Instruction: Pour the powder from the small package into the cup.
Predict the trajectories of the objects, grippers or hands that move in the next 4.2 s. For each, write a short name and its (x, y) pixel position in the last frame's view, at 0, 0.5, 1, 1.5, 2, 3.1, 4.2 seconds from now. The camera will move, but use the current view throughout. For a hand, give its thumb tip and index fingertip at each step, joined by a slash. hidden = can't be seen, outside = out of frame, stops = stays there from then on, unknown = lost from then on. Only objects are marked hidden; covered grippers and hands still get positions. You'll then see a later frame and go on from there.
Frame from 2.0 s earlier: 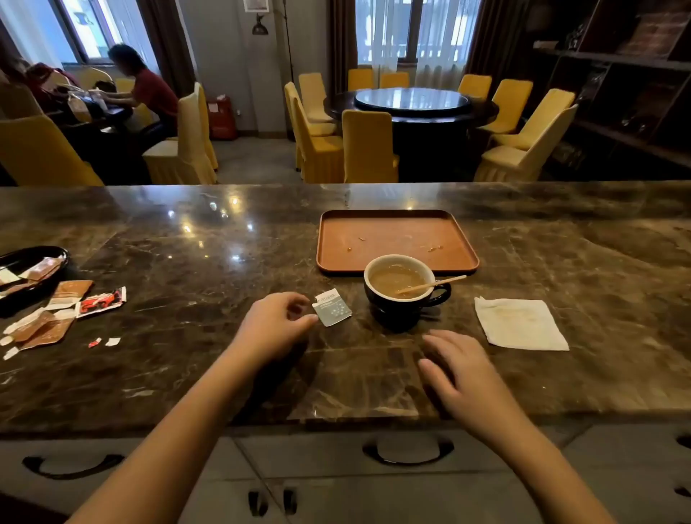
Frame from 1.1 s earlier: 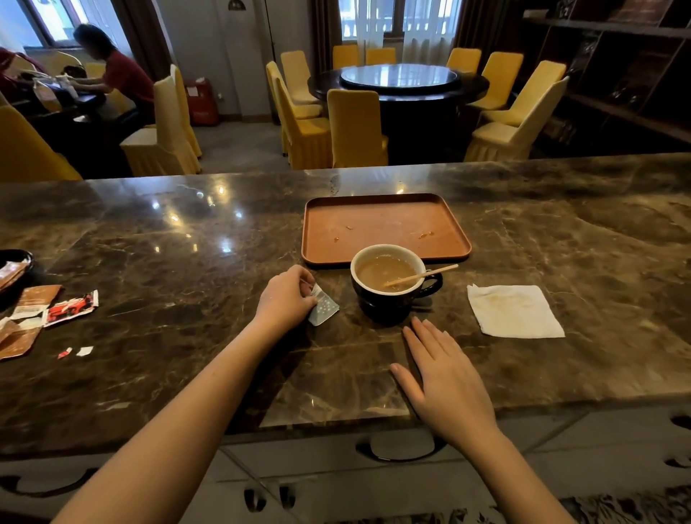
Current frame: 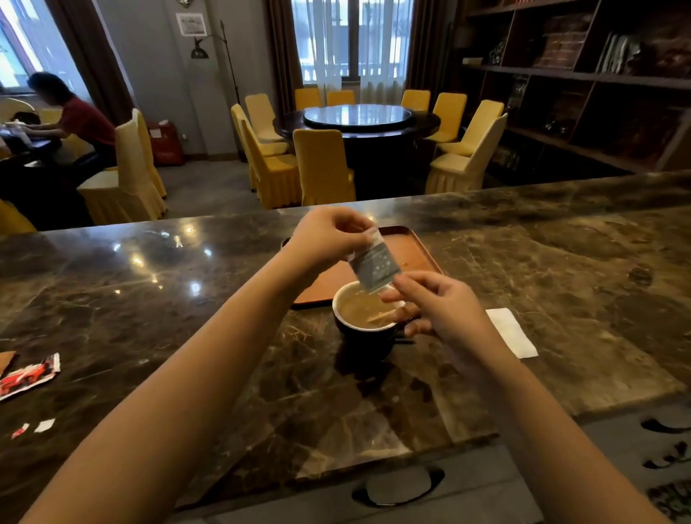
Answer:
small gray-green and white packet: (373, 261) (383, 246) (369, 251) (369, 260) (371, 262) (374, 267) (375, 269)
left hand: (375, 235)/(375, 228) (368, 240)/(372, 229) (366, 256)/(363, 265) (366, 265)/(361, 268) (368, 268)/(362, 275) (370, 271)/(363, 280) (369, 271)/(365, 274)
right hand: (395, 277)/(388, 277) (397, 246)/(392, 249) (382, 251)/(377, 252) (378, 261)/(375, 261) (376, 266)/(370, 260) (375, 270)/(375, 271) (373, 269)/(376, 272)

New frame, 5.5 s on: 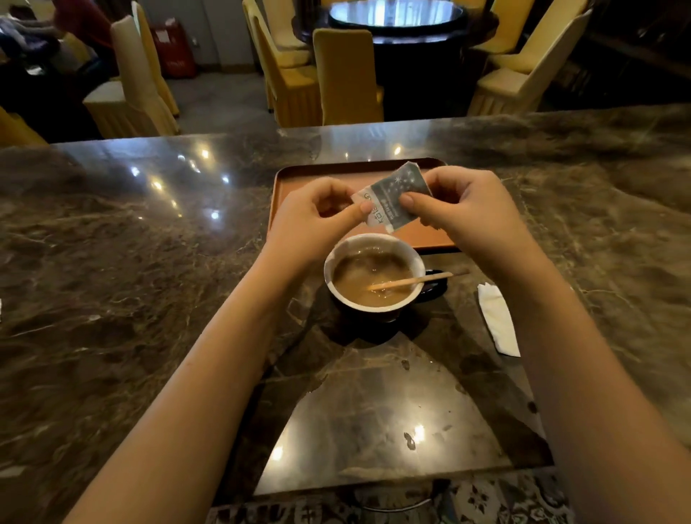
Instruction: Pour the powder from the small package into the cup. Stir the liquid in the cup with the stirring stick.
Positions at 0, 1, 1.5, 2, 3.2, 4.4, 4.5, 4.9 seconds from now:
small gray-green and white packet: (393, 198) (239, 339) (202, 320) stops
wooden stirring stick: (417, 280) (413, 278) (397, 283) (404, 263) (400, 274) (414, 249) (398, 252) (388, 278)
left hand: (370, 203)/(365, 196) (238, 300)/(241, 305) (216, 284)/(219, 266) (306, 320)/(297, 276) (327, 324)/(296, 273) stops
right hand: (399, 196)/(398, 196) (436, 263)/(441, 254) (405, 258)/(391, 272) (409, 246)/(399, 252) (399, 243)/(394, 263) (409, 209)/(412, 230) (393, 221)/(394, 236) (390, 253)/(383, 269)

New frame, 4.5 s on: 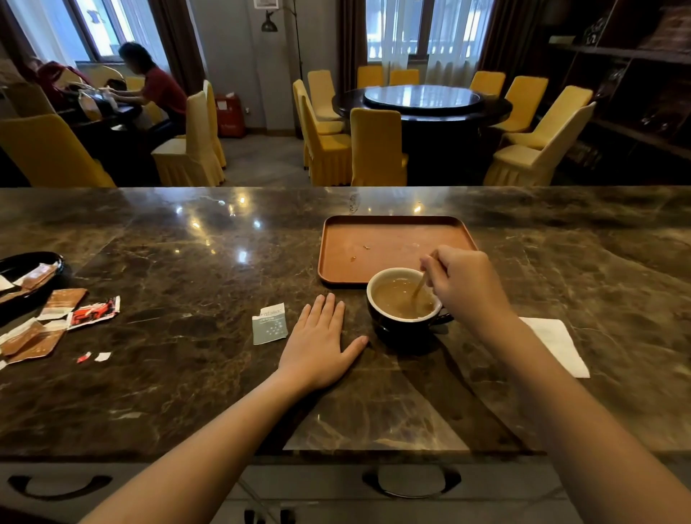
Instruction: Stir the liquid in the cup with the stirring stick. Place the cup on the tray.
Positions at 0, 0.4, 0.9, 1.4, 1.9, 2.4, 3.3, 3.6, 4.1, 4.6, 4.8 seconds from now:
wooden stirring stick: (424, 279) (418, 294) (447, 286) (455, 265) (476, 281) (479, 280) (533, 324) (550, 360) (523, 383) (523, 385) (515, 364)
right hand: (421, 256)/(422, 268) (419, 276)/(413, 288) (445, 260)/(443, 276) (477, 238)/(466, 247) (514, 256)/(496, 268) (510, 267)/(493, 269) (566, 348)/(553, 326) (574, 395)/(574, 367) (534, 425)/(535, 402) (541, 410)/(537, 405) (529, 366)/(523, 372)

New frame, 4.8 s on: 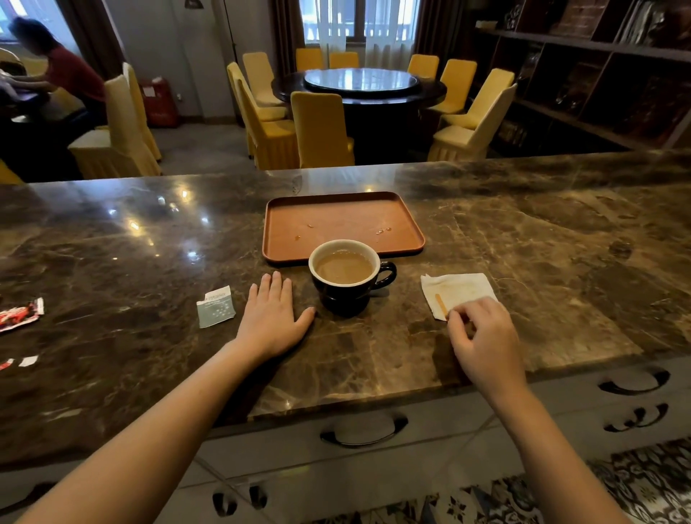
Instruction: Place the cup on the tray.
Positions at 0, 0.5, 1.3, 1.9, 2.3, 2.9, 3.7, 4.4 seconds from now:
wooden stirring stick: (447, 316) (456, 338) stops
black cup with white rim: (344, 277) (345, 274) (344, 274) (356, 251) (358, 214) (341, 210) stops
left hand: (312, 305)/(287, 273) (312, 305)/(287, 273) (312, 306)/(287, 274) (319, 294)/(302, 262) (321, 295)/(314, 264) stops
right hand: (453, 312)/(449, 318) (379, 267)/(377, 271) (377, 270)/(383, 280) (389, 251)/(389, 261) (390, 214)/(390, 223) (367, 206)/(366, 216) stops

